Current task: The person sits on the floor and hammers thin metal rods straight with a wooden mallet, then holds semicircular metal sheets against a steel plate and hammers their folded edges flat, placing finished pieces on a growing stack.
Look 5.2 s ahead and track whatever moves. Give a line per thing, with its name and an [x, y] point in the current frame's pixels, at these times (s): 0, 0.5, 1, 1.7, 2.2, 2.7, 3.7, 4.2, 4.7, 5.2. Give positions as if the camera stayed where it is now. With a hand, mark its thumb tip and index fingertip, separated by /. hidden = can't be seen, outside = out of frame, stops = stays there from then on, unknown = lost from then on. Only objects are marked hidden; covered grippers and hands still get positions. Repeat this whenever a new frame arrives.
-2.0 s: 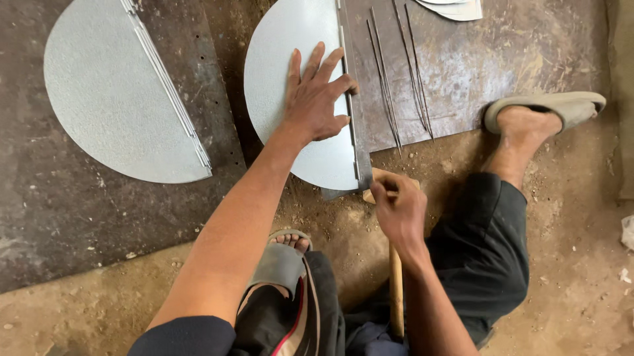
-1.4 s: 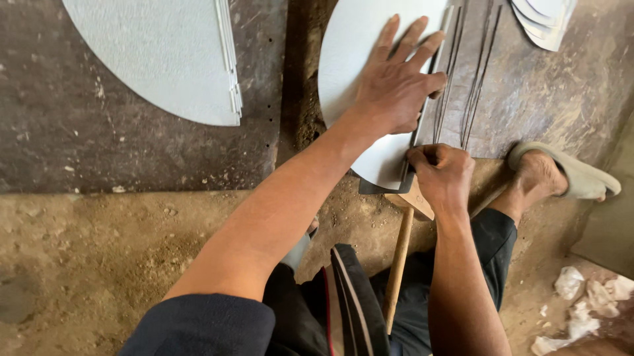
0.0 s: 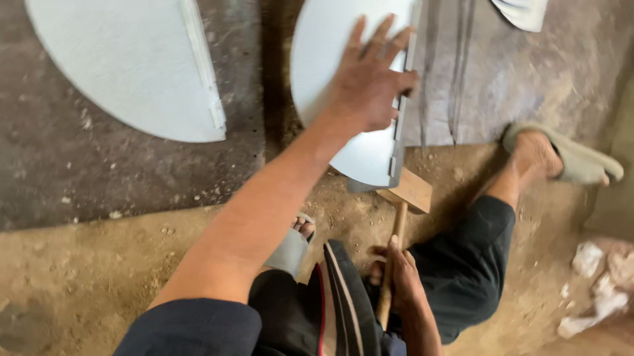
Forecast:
wooden mallet: [403, 203] [409, 177] [421, 184] [432, 194] [436, 179] [423, 177] outside outside outside outside
semicircular metal sheet: [352, 84] [335, 46] [343, 55] [347, 60] [343, 58] [341, 57] [330, 84] stops
left hand: [390, 113]/[412, 88] [375, 97]/[386, 75] [383, 99]/[398, 76] [388, 99]/[400, 80] [384, 99]/[396, 77] [384, 101]/[393, 80] [380, 80]/[373, 47] stops
right hand: [398, 236]/[388, 248] [397, 249]/[388, 260] [401, 252]/[396, 265] [404, 249]/[399, 260] [409, 247]/[393, 270] [405, 250]/[394, 268] [409, 84]/[402, 118] [411, 74]/[405, 106] [405, 75]/[399, 110] [425, 72]/[405, 101]

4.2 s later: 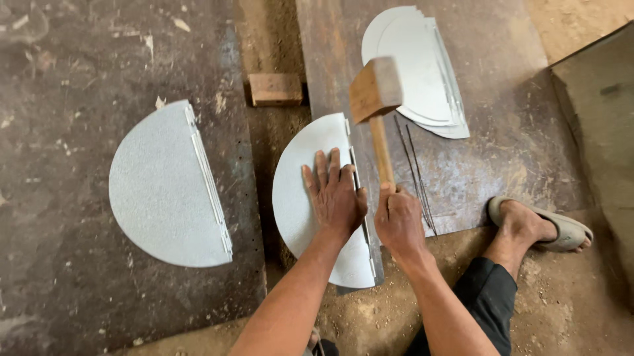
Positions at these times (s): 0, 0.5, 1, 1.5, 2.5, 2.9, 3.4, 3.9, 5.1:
wooden mallet: [375, 101] [366, 109] [377, 112] [373, 114] [362, 120] [373, 141] [371, 184] [379, 226] [375, 178]
left hand: [361, 191]/[350, 169] [362, 192]/[350, 170] [361, 193]/[350, 170] [362, 193]/[350, 170] [294, 213]/[274, 206] [293, 219]/[290, 209] [295, 217]/[289, 201] [294, 216]/[289, 203] [297, 221]/[292, 205]
right hand: [381, 185]/[385, 209] [376, 185]/[381, 212] [392, 181]/[382, 205] [385, 191]/[385, 217] [369, 191]/[371, 220] [375, 228]/[379, 253] [382, 271]/[386, 295] [396, 311]/[391, 326] [382, 264]/[383, 286]

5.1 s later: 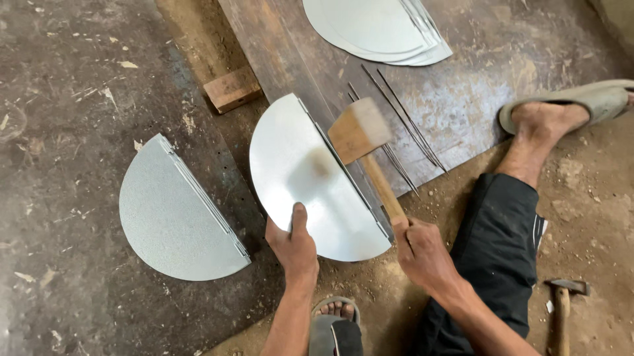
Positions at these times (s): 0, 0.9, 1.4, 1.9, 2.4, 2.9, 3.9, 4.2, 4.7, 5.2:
wooden mallet: [363, 140] [388, 79] [342, 110] [388, 119] [407, 159] [384, 185] [353, 122] [342, 104] [385, 194] [382, 217]
semicircular metal sheet: [310, 185] [314, 184] [313, 180] [314, 178] [308, 175] [307, 176] [309, 180] [309, 181] [293, 181] [317, 148]
left hand: [299, 208]/[292, 194] [301, 208]/[295, 198] [302, 207]/[291, 197] [301, 207]/[287, 196] [296, 207]/[282, 195] [297, 207]/[282, 196] [299, 206]/[288, 196] [299, 208]/[289, 198] [292, 203]/[269, 183] [321, 163]/[284, 118]
right hand: [395, 221]/[404, 241] [400, 181]/[395, 212] [385, 188]/[392, 219] [401, 216]/[410, 243] [425, 252]/[432, 281] [425, 263]/[429, 280] [377, 200]/[391, 217] [367, 190]/[380, 207] [416, 271]/[428, 287] [416, 304]/[419, 320]

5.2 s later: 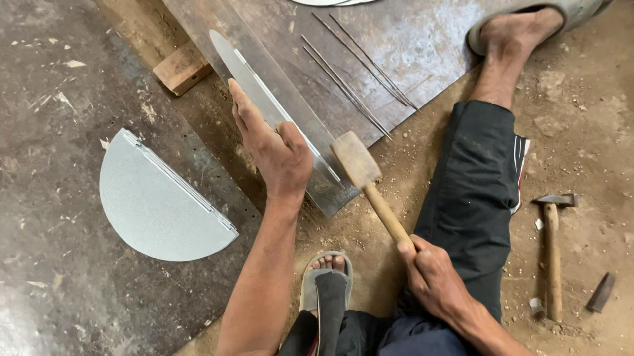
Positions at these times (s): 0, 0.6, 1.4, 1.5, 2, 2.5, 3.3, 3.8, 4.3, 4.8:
wooden mallet: [362, 170] [364, 174] [332, 144] [332, 129] [345, 161] [372, 164] [320, 125] [323, 143] [339, 120] [310, 87]
semicircular metal sheet: [272, 111] [270, 111] [279, 128] [279, 129] [279, 129] [282, 127] [280, 130] stops
left hand: [280, 126]/[231, 86] [276, 128]/[224, 86] [287, 155]/[237, 117] [289, 156]/[239, 118] [288, 153]/[239, 116] [292, 153]/[242, 115] [292, 151]/[239, 116] [290, 156]/[239, 115] [294, 155]/[241, 117] [290, 159]/[242, 116]
right hand: [403, 246]/[410, 260] [402, 253]/[403, 260] [376, 219]/[379, 229] [374, 214]/[380, 229] [385, 236]/[388, 242] [393, 234]/[392, 244] [366, 212]/[370, 223] [375, 211]/[386, 231] [364, 200]/[366, 211] [353, 179]/[360, 195]

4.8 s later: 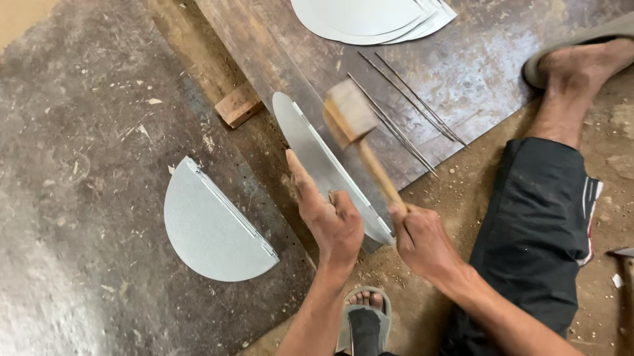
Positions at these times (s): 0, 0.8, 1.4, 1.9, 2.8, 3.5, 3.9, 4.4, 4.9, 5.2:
wooden mallet: [354, 124] [317, 124] [311, 109] [313, 77] [307, 126] [375, 161] [604, 86] [391, 138] [352, 113] [363, 128]
semicircular metal sheet: [324, 170] [321, 168] [322, 170] [322, 169] [313, 186] [323, 184] [307, 146] [334, 184] stops
left hand: [332, 194]/[291, 154] [337, 190]/[292, 149] [336, 193]/[289, 151] [335, 193]/[288, 151] [314, 210]/[279, 186] [285, 225]/[297, 201] [271, 198]/[267, 200] [303, 189]/[287, 190] [314, 193]/[307, 189] [312, 193]/[306, 190]
right hand: [392, 214]/[400, 231] [370, 195]/[382, 210] [361, 180]/[375, 201] [349, 161]/[363, 183] [369, 184]/[389, 204] [426, 227]/[444, 251] [585, 230]/[547, 243] [437, 218]/[443, 242] [396, 190]/[414, 205] [405, 203]/[425, 218]

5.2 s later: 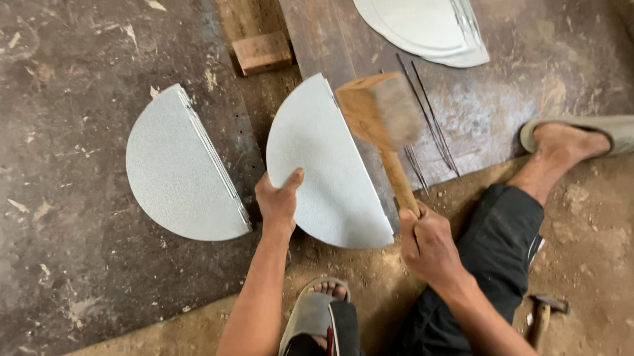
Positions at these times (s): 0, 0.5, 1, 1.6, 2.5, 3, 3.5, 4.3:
wooden mallet: [381, 123] [403, 159] [396, 184] [438, 214] [411, 250] [402, 226] [395, 230] [416, 232]
semicircular metal sheet: [323, 168] [317, 161] [313, 161] [274, 89] [356, 187] [328, 140] outside [411, 10]
left hand: [301, 172]/[293, 167] [295, 169]/[286, 161] [292, 167]/[284, 157] [271, 159]/[267, 158] [313, 201]/[323, 190] [295, 140]/[297, 142] outside [187, 210]/[185, 201]
right hand: [399, 208]/[409, 228] [422, 251]/[420, 262] [430, 275]/[426, 281] [422, 283]/[428, 303] [391, 282]/[397, 298] [381, 274]/[384, 291] [378, 286]/[380, 306] [413, 172]/[421, 166]

